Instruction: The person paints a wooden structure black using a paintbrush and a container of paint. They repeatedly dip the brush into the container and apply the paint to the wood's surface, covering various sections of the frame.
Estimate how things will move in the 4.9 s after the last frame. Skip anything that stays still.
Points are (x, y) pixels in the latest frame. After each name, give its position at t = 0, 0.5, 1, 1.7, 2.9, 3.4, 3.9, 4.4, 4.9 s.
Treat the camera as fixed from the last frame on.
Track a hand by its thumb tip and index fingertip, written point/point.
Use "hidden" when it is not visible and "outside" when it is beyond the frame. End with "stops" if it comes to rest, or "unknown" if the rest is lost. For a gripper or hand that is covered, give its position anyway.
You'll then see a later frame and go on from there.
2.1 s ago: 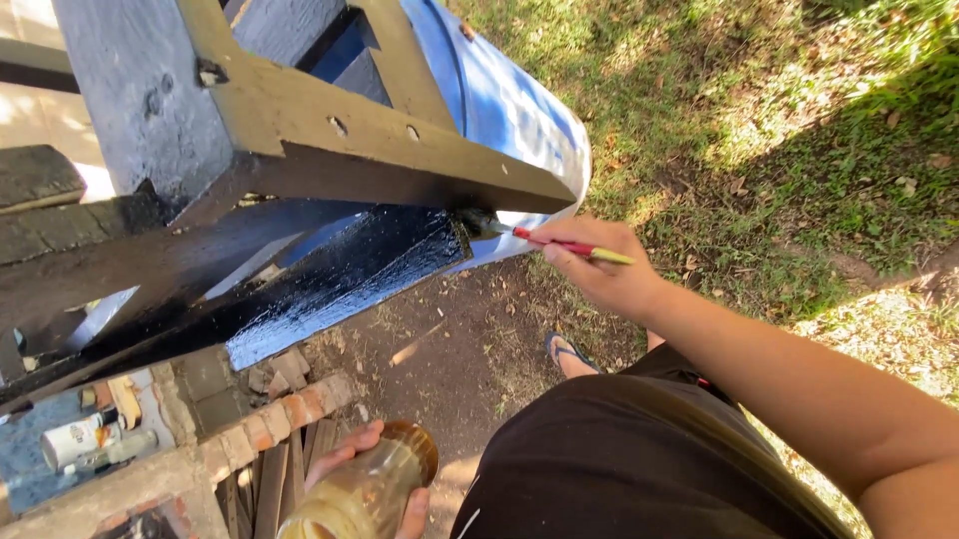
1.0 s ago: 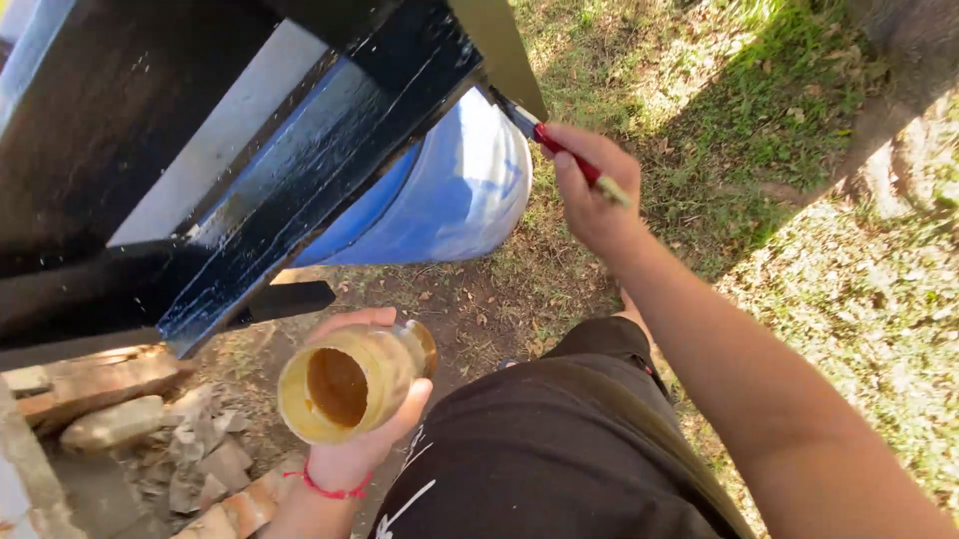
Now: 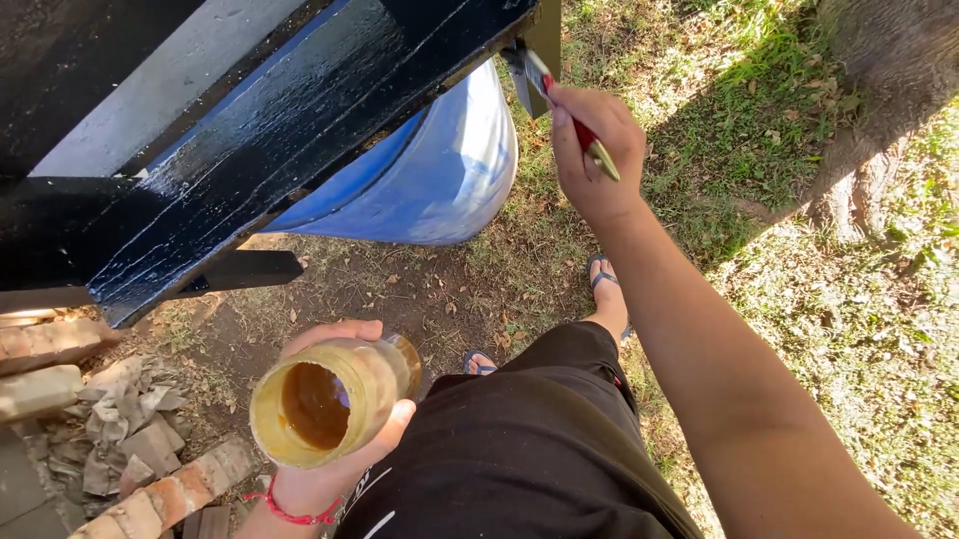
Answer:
red-handled paintbrush: (562, 108) (555, 127) (567, 105) (572, 128) (418, 403) (544, 313) (621, 81) (624, 98) (597, 119)
open jar of amber varnish: (333, 398) (322, 411) (310, 422) (319, 414) (368, 404) (374, 376) (346, 376) (340, 382) (336, 401)
left hand: (409, 402)/(356, 336) (398, 412)/(343, 348) (391, 421)/(337, 358) (397, 410)/(347, 349) (422, 436)/(345, 350) (423, 405)/(365, 327) (414, 391)/(348, 321) (413, 391)/(342, 326) (407, 404)/(337, 342)
right hand: (563, 109)/(552, 102) (559, 142)/(550, 124) (569, 110)/(555, 103) (578, 137)/(567, 124) (379, 434)/(360, 409) (568, 296)/(544, 296) (636, 65)/(616, 70) (629, 83)/(623, 91) (599, 108)/(592, 112)

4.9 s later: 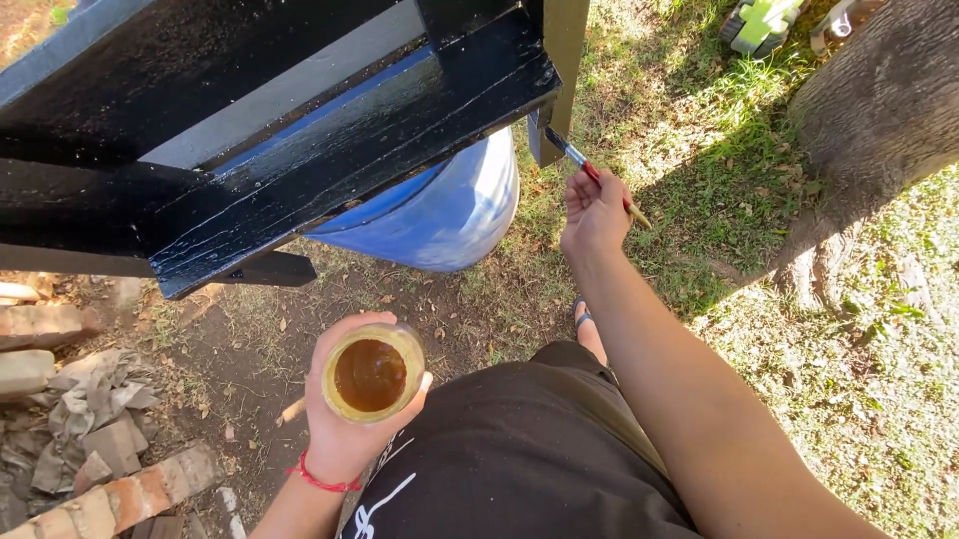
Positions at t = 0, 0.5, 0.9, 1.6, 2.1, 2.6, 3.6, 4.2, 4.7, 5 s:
red-handled paintbrush: (596, 177) (605, 155) (590, 183) (597, 161) (635, 269) (399, 484) (524, 298) (595, 265) (508, 399) (515, 285)
open jar of amber varnish: (373, 371) (360, 373) (349, 376) (344, 376) (368, 378) (366, 393) (437, 336) (460, 308) (406, 383) (393, 394)
left hand: (428, 383)/(381, 323) (415, 386)/(370, 326) (408, 388)/(361, 328) (401, 388)/(355, 328) (410, 405)/(371, 338) (397, 421)/(349, 350) (472, 359)/(411, 293) (499, 332)/(426, 269) (443, 413)/(389, 346) (426, 415)/(374, 360)
right hand: (599, 168)/(593, 170) (615, 155)/(597, 151) (596, 177)/(586, 175) (604, 167)/(594, 160) (610, 270)/(609, 250) (362, 486)/(358, 464) (512, 325)/(485, 307) (629, 265)/(618, 254) (533, 466)/(509, 441) (550, 332)/(515, 317)

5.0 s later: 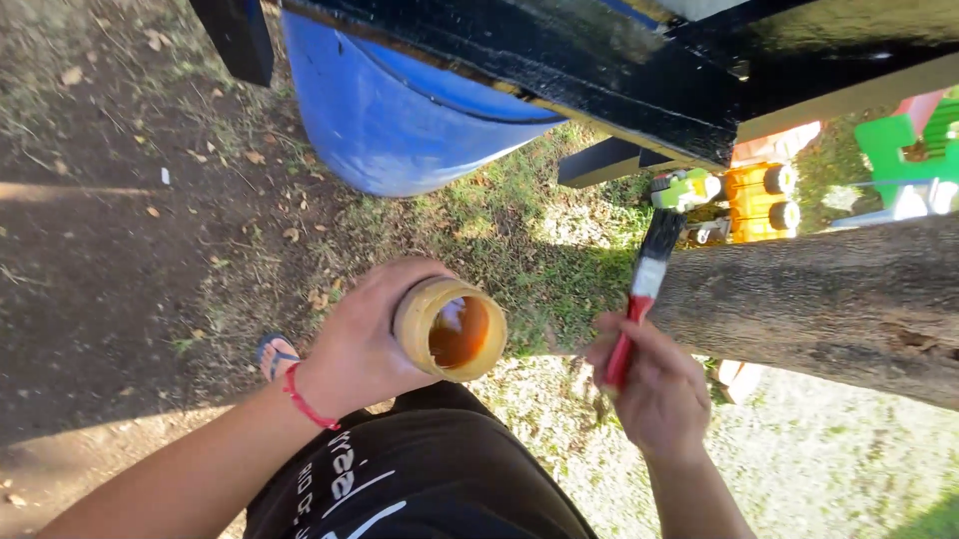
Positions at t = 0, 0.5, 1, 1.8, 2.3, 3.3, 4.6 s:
red-handled paintbrush: (638, 307) (567, 199) (618, 148) (575, 165) (584, 167) (619, 132) (636, 131)
open jar of amber varnish: (450, 326) (388, 341) (339, 331) (329, 324) (323, 325) (333, 317) (341, 314)
left hand: (470, 368)/(455, 280) (398, 364)/(380, 287) (354, 360)/(327, 283) (346, 348)/(313, 275) (345, 353)/(309, 275) (347, 348)/(313, 270) (357, 342)/(325, 267)
right hand: (638, 363)/(626, 334) (555, 206)/(576, 188) (617, 136)/(618, 135) (573, 158)/(572, 158) (599, 154)/(595, 154) (631, 119)/(620, 121) (641, 122)/(638, 121)

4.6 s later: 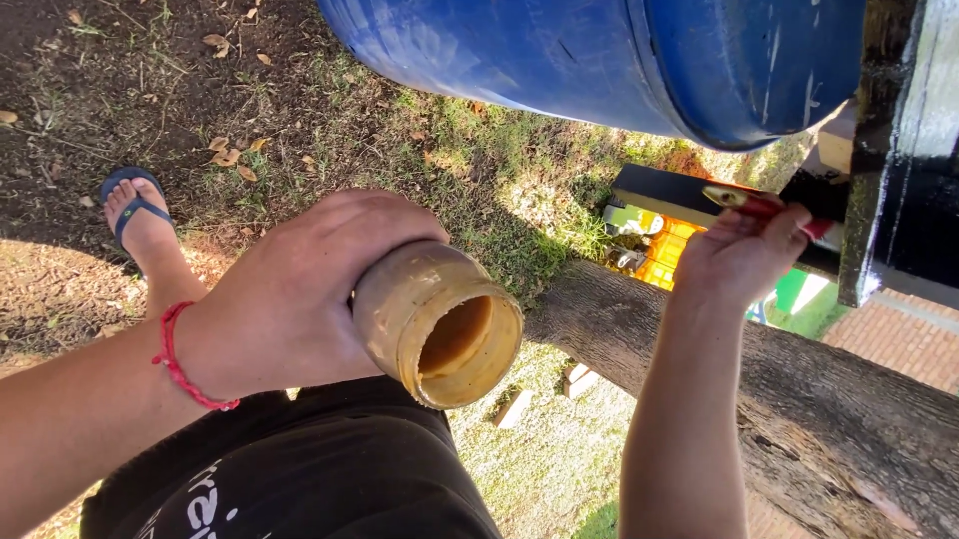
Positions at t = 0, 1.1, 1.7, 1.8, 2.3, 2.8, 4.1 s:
red-handled paintbrush: (779, 213) (707, 223) (696, 191) (743, 185) (639, 252) (640, 397) hidden
open jar of amber varnish: (437, 323) (449, 329) (465, 333) (465, 337) (534, 404) outside outside
left hand: (439, 369)/(443, 241) (456, 371)/(464, 246) (461, 383)/(474, 245) (461, 382)/(474, 245) (530, 440)/(565, 323) outside/(741, 471) outside
right hand: (794, 208)/(787, 204) (718, 214)/(709, 217) (708, 179)/(706, 183) (751, 175)/(753, 177) (621, 250)/(617, 253) (635, 398)/(638, 398) unknown

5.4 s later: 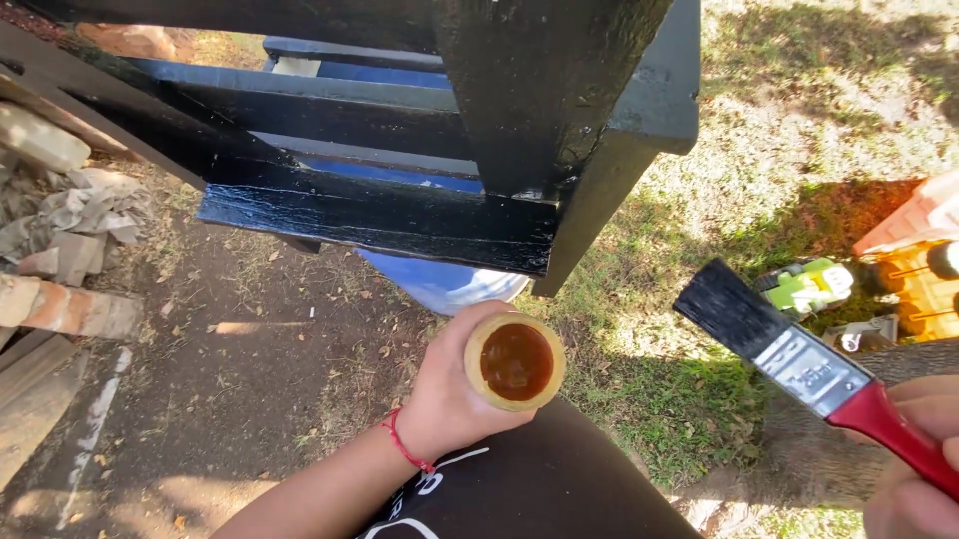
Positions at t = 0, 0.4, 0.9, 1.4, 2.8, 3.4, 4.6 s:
red-handled paintbrush: (857, 407) (747, 440) (677, 398) (739, 362) (668, 295) (578, 261) (609, 272)
open jar of amber varnish: (514, 361) (538, 354) (534, 358) (532, 340) (345, 295) (301, 280) (280, 284)
left hand: (539, 408)/(514, 310) (559, 404)/(533, 304) (559, 404)/(532, 304) (560, 384)/(530, 291) (383, 343)/(378, 260) (354, 322)/(335, 241) (339, 319)/(318, 240)
right hand: (901, 443)/(890, 408) (804, 456)/(795, 455) (642, 411)/(634, 374) (789, 365)/(776, 349) (644, 297)/(657, 307) (574, 264)/(581, 273) (609, 264)/(611, 283)

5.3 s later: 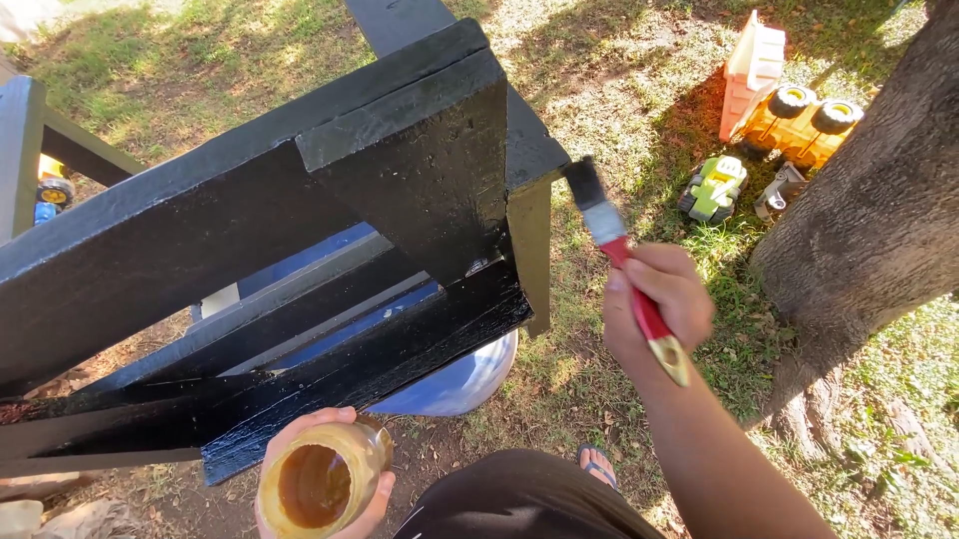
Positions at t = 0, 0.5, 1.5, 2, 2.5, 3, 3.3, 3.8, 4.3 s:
red-handled paintbrush: (623, 266) (588, 278) (711, 231) (694, 246) (646, 244) (697, 221) (593, 270) (620, 261) (642, 244)
open jar of amber varnish: (325, 479) (319, 482) (314, 481) (346, 486) (417, 530) outside outside (393, 525) (281, 515)
left hand: (394, 472)/(334, 418) (390, 472)/(325, 419) (388, 476)/(321, 423) (419, 468)/(347, 425) (481, 498)/(396, 466) (507, 516)/(410, 489) (512, 513)/(418, 486) (462, 493)/(378, 461) (362, 497)/(287, 451)
right hand: (620, 266)/(633, 278) (587, 276)/(596, 281) (708, 224)/(717, 223) (682, 247)/(689, 246) (632, 237)/(644, 244) (682, 228)/(698, 218) (586, 268)/(601, 278) (604, 265)/(606, 276) (624, 243)/(623, 235)

